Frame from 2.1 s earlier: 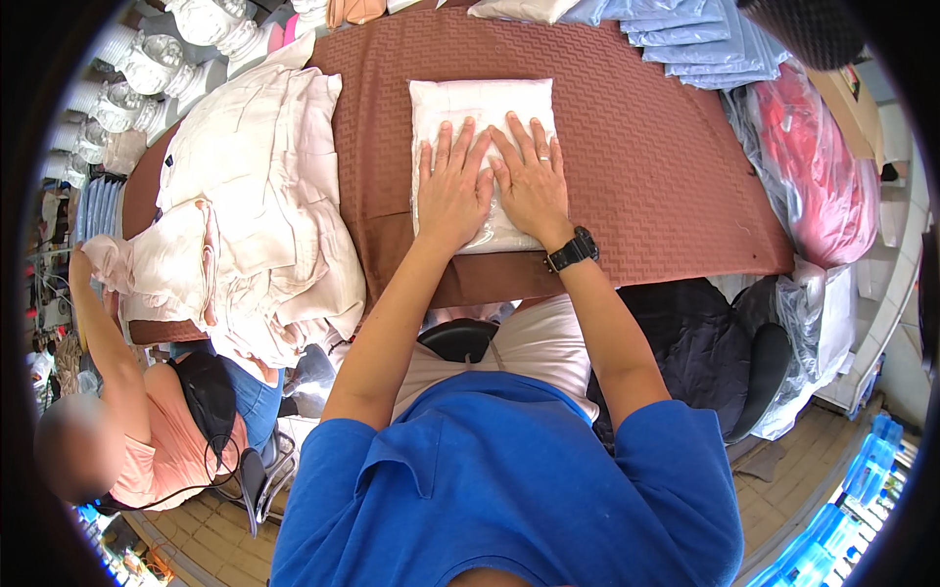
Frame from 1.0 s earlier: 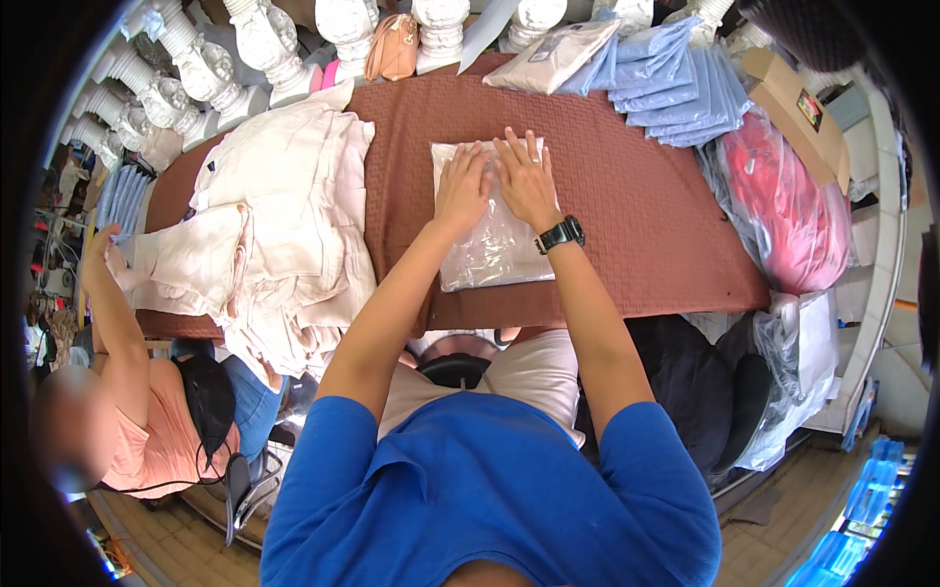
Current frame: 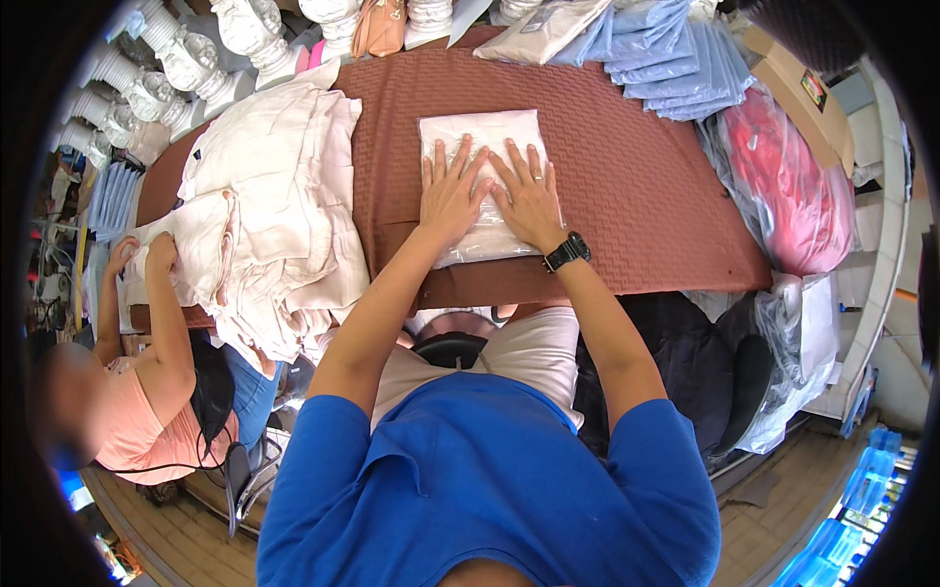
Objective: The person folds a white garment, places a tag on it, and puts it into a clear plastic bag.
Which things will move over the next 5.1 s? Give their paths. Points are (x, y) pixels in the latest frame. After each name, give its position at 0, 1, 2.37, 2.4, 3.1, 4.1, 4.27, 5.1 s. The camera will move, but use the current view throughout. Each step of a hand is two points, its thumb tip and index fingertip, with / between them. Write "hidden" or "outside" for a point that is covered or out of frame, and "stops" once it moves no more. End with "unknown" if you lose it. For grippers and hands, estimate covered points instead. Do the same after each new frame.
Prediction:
left hand: (490, 181)/(486, 148) (491, 182)/(486, 151) (479, 177)/(473, 142) (484, 188)/(479, 153) (482, 142)/(477, 112) (490, 188)/(488, 154) (490, 192)/(491, 158) (483, 153)/(475, 123)
right hand: (494, 185)/(493, 151) (495, 187)/(494, 154) (498, 164)/(504, 131) (494, 173)/(499, 139) (492, 139)/(494, 111) (498, 181)/(500, 147) (498, 184)/(501, 152) (497, 148)/(500, 119)

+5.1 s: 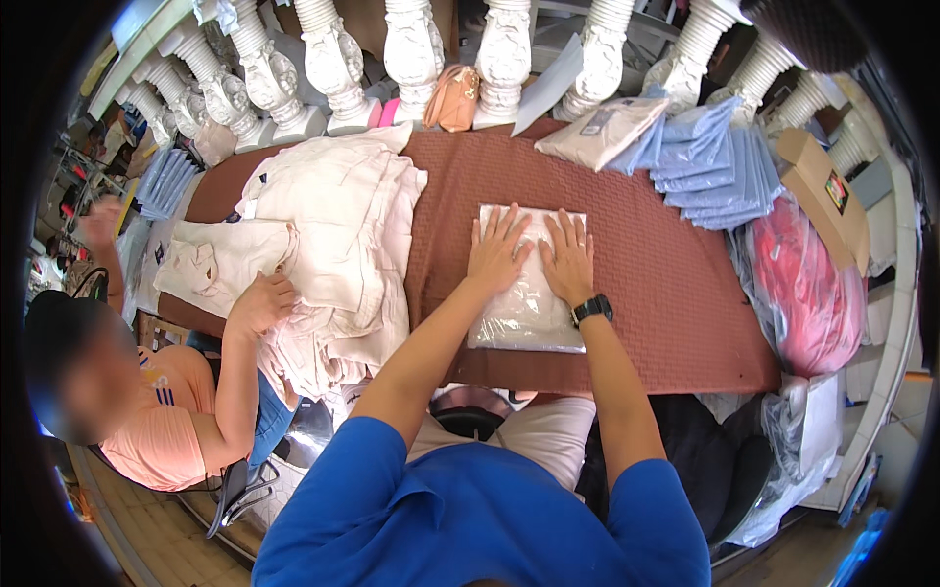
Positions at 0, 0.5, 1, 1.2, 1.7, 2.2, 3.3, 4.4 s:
folded white garment in clear plastic bag: (530, 277) (530, 277) (535, 277) (533, 289) (536, 302) (548, 265) (542, 300) (537, 304)
left hand: (531, 246)/(528, 216) (505, 238)/(501, 208) (490, 311)/(465, 278) (495, 324)/(496, 304) (500, 318)/(507, 309) (486, 321)/(479, 278) (532, 282)/(528, 247) (511, 265)/(504, 231)
right hand: (544, 242)/(551, 215) (566, 244)/(583, 213) (583, 302)/(591, 302) (584, 316)/(589, 314) (562, 361)/(548, 324) (607, 273)/(607, 271) (538, 291)/(555, 259) (548, 283)/(566, 251)

